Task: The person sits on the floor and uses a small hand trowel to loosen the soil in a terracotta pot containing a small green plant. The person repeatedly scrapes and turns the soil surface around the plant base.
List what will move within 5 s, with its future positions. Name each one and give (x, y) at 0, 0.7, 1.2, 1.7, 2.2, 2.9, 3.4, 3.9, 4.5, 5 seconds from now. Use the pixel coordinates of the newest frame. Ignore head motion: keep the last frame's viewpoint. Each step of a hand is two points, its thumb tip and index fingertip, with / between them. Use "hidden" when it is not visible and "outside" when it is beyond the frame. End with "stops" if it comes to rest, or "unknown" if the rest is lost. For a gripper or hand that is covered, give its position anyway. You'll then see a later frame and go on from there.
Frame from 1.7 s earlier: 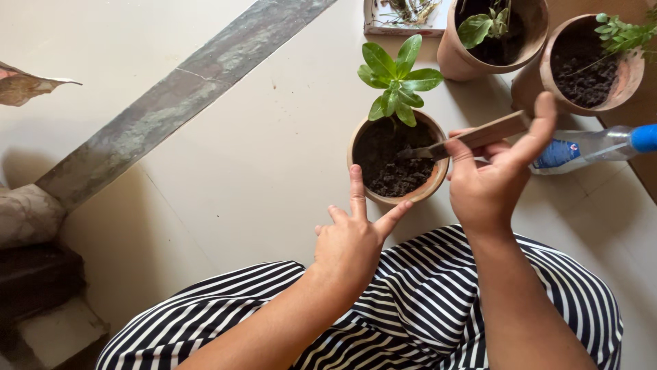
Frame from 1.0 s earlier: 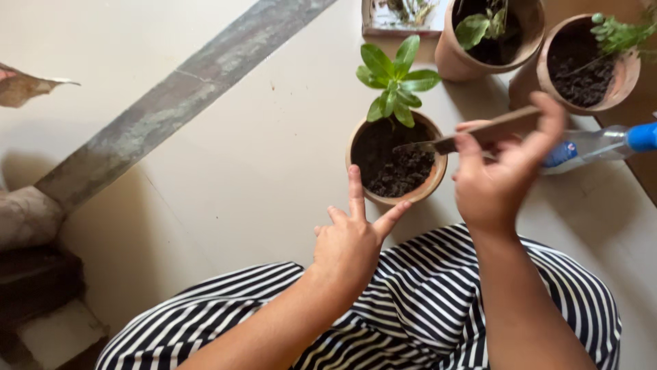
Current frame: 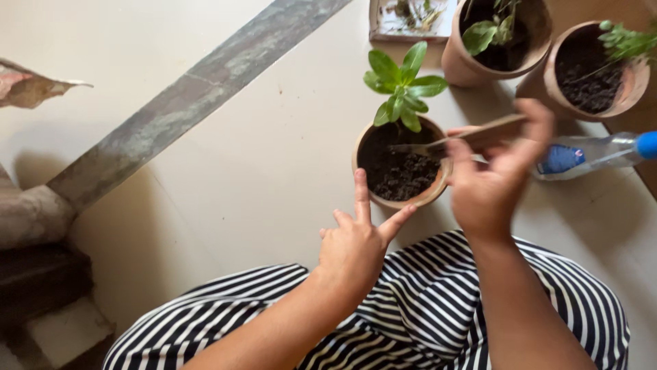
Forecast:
small wooden-handled trowel: (464, 138) (468, 132) (461, 135) (459, 142) (434, 144) (441, 140) (429, 150) (456, 146) (472, 142) (473, 141)
right hand: (443, 143)/(501, 105) (442, 133)/(493, 105) (444, 141)/(490, 115) (450, 146)/(496, 116) (422, 153)/(464, 115) (424, 145)/(466, 109) (421, 158)/(448, 135) (452, 150)/(487, 118) (456, 142)/(507, 117) (466, 143)/(542, 104)

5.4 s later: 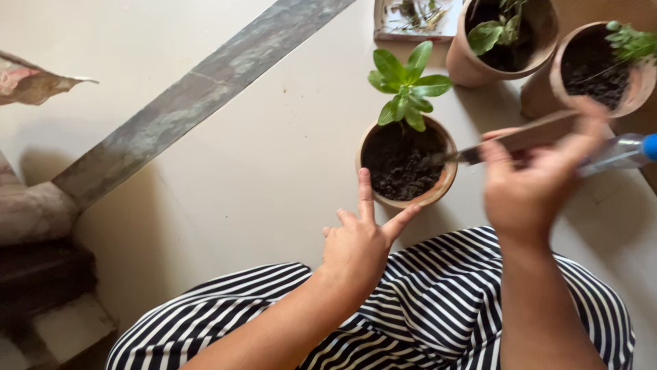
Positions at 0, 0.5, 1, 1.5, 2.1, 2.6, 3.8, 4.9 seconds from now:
small wooden-handled trowel: (505, 140) (489, 145) (481, 150) (493, 142) (485, 138) (495, 147) (489, 138) (475, 128)
right hand: (472, 144)/(544, 107) (474, 148)/(538, 114) (474, 152)/(542, 115) (484, 140)/(557, 111) (478, 143)/(545, 114) (473, 141)/(540, 120) (473, 140)/(536, 114) (456, 134)/(516, 110)

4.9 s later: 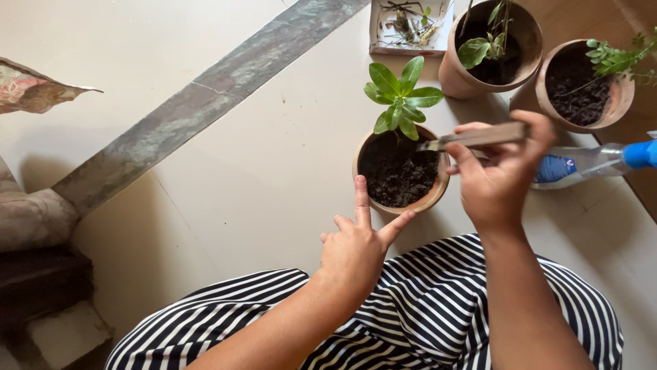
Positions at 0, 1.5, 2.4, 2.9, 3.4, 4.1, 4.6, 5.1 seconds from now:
small wooden-handled trowel: (474, 138) (481, 130) (445, 120) (417, 105) (415, 127) (432, 190) (432, 201) (448, 223)
terracotta pot with small broad-leaved green plant: (401, 168) (401, 168) (401, 168) (401, 168) (313, 175) (309, 201) (316, 194) (320, 203)
left hand: (366, 243)/(413, 211) (364, 242)/(416, 209) (357, 222)/(399, 193) (370, 195)/(370, 171) (337, 238)/(380, 189) (363, 276)/(388, 225) (367, 268)/(396, 220) (370, 265)/(401, 215)
right hand: (456, 143)/(514, 122) (464, 143)/(514, 113) (417, 130)/(428, 119) (390, 118)/(397, 107) (398, 136)/(404, 129) (408, 191)/(410, 180) (410, 197)/(411, 189) (419, 207)/(421, 202)

